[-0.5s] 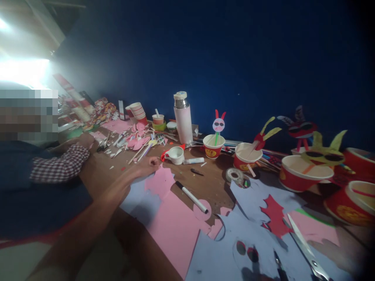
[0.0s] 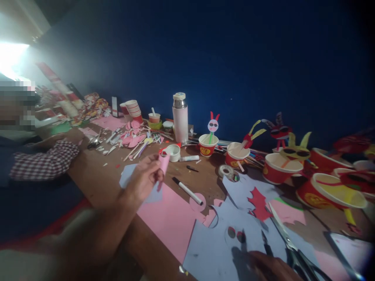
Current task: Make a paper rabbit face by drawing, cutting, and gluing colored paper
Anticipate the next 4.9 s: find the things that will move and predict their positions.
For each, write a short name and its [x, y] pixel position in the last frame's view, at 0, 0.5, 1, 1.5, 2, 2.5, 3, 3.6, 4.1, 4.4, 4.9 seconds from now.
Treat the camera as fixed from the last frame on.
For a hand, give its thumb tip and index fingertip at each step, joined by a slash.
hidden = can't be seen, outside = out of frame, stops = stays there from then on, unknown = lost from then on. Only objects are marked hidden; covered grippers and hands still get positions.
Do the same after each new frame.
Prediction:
pink paper scrap with cut edges: [163, 165] [199, 211] [159, 235] [155, 246] [169, 247] [173, 233] [208, 247] [274, 272] [253, 256] [251, 256] [221, 230]
black pen: hidden [266, 258] [231, 245] [195, 268] [192, 249] [220, 253] [246, 251] outside [322, 276] [314, 268] outside
left hand: [163, 164]/[161, 159] [178, 200]/[174, 198] [148, 207]/[154, 205] [141, 227]/[138, 231] [162, 228]/[161, 232] [164, 212]/[161, 215] unknown

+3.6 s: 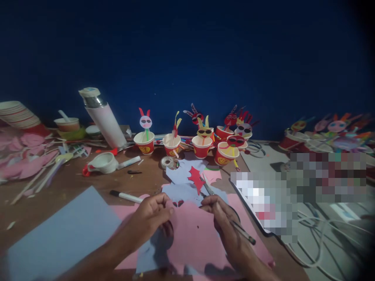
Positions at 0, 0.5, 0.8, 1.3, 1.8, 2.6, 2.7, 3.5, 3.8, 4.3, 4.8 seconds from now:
pink paper scrap with cut edges: [193, 234] [187, 233] [184, 233] [158, 224] [132, 204] [100, 198] [98, 206] [133, 209] [148, 243] stops
black pen: [234, 223] [213, 217] [207, 216] [206, 226] [217, 197] [164, 199] [150, 192] [144, 191] [144, 191] [147, 180] [154, 197]
black pen cap: [135, 173] [135, 173] [135, 173] [135, 173] [135, 173] [135, 173] [135, 173] [135, 173] [135, 173] [139, 178] [145, 185]
left hand: [177, 209]/[171, 216] [171, 203]/[167, 216] [165, 227]/[159, 232] [137, 238]/[130, 248] [124, 214]/[121, 223] [101, 210]/[96, 217] [100, 217]/[97, 224] [120, 234]/[121, 222] [97, 213]/[103, 202] [131, 176]/[135, 175] [134, 186]/[140, 182]
right hand: [213, 203]/[203, 207] [198, 207]/[198, 208] [196, 215]/[192, 209] [195, 211]/[190, 205] [215, 195]/[212, 188] [173, 193]/[168, 189] [160, 187]/[158, 185] [214, 211]/[210, 209] [164, 190]/[168, 195] [159, 186]/[160, 188] [178, 197]/[172, 200]

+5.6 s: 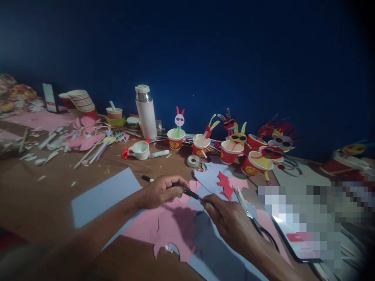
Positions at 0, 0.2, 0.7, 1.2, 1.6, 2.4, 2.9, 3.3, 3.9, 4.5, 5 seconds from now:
pink paper scrap with cut edges: [173, 228] [173, 228] [173, 228] [173, 228] [173, 228] [199, 222] [205, 196] [204, 203] [215, 191] [185, 178] [183, 177]
black pen: [198, 197] [198, 202] [182, 182] [176, 174] stops
black pen cap: [186, 190] [187, 194] [173, 175] [160, 168] stops
black-handled scissors: [252, 219] [252, 219] [252, 219] [250, 218] [253, 220] [309, 255] [263, 201] [239, 205] [254, 193] [229, 208] [208, 219]
left hand: [185, 191]/[189, 191] [188, 193]/[191, 195] [172, 175]/[175, 174] [160, 193]/[163, 196] [167, 215]/[165, 210] [196, 204]/[189, 186] [202, 188]/[194, 171] [200, 194]/[196, 183] [199, 196]/[195, 194] [181, 183]/[178, 184] [179, 182]/[174, 182]
right hand: [207, 206]/[202, 208] [207, 210]/[203, 214] [195, 194]/[191, 191] [257, 236]/[255, 227] [257, 236]/[255, 225] outside/[251, 225] [228, 196]/[231, 184] [220, 210]/[223, 201] [233, 197]/[235, 186] [226, 214]/[219, 199] [214, 232]/[210, 214]

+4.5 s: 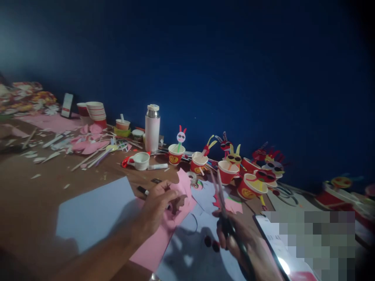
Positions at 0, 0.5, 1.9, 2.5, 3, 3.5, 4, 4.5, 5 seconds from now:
pink paper scrap with cut edges: [183, 190] [182, 189] [197, 195] stops
black-handled scissors: [225, 219] [205, 234] [200, 231] [227, 220] [223, 224] [229, 219] [226, 220] [198, 226] [196, 229]
small pink paper cutout: hidden hidden hidden [196, 228] [204, 237] [205, 224] [203, 223] [185, 193] [187, 204]
left hand: [179, 193]/[176, 194] [178, 191]/[173, 191] [186, 205]/[187, 204] [197, 234]/[200, 232] [203, 239]/[205, 238] [205, 230]/[201, 231] [203, 224]/[198, 228] [186, 196]/[187, 198] [189, 205]/[189, 206]
right hand: [222, 231]/[216, 217] [209, 256]/[205, 234] [199, 248]/[195, 243] [214, 241]/[213, 215] [208, 239]/[211, 220] [211, 227]/[216, 215] [209, 227]/[213, 216] [198, 245]/[193, 234] [193, 248]/[192, 235]

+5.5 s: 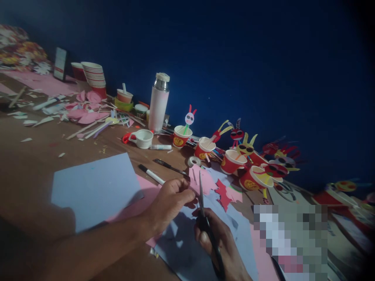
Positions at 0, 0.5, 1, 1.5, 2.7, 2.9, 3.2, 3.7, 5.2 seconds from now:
black-handled scissors: [203, 215] [204, 216] [204, 217] [215, 211] [225, 206] [225, 207] [224, 206] [232, 205] [229, 209]
small pink paper cutout: [194, 190] [195, 189] [194, 187] [194, 187] [208, 212] [208, 213] [210, 213] [206, 206] [210, 215]
left hand: [197, 194]/[197, 195] [198, 193]/[199, 193] [197, 194]/[198, 194] [198, 192]/[197, 194] [204, 211]/[204, 216] [207, 214]/[204, 212] [212, 222]/[214, 214] [207, 207]/[201, 209] [210, 218]/[203, 221]
right hand: [196, 232]/[194, 219] [196, 234]/[194, 219] [196, 236]/[194, 223] [208, 221]/[204, 212] [213, 217]/[213, 202] [215, 219]/[214, 203] [215, 220]/[212, 202] [223, 214]/[217, 198] [213, 214]/[221, 203]

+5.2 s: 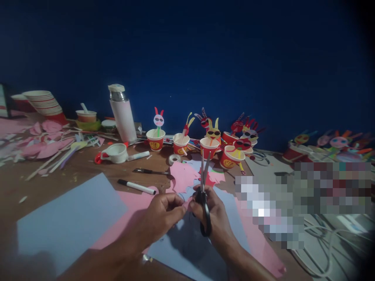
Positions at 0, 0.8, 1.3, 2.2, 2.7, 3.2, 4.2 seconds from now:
black-handled scissors: [203, 194] [188, 201] [182, 208] [183, 210] [185, 211] [186, 211] [199, 197]
small pink paper cutout: [187, 205] [172, 188] [170, 186] [170, 188] [169, 188] [169, 188] [185, 208]
left hand: [188, 207]/[184, 212] [171, 191]/[170, 195] [169, 190]/[171, 191] [170, 191]/[171, 190] [169, 192]/[171, 191] [170, 191]/[172, 192] [186, 206]/[183, 218]
right hand: [188, 203]/[197, 191] [181, 218]/[184, 206] [175, 227]/[181, 217] [176, 227]/[181, 217] [176, 230]/[181, 217] [175, 233]/[181, 220] [187, 211]/[191, 192]

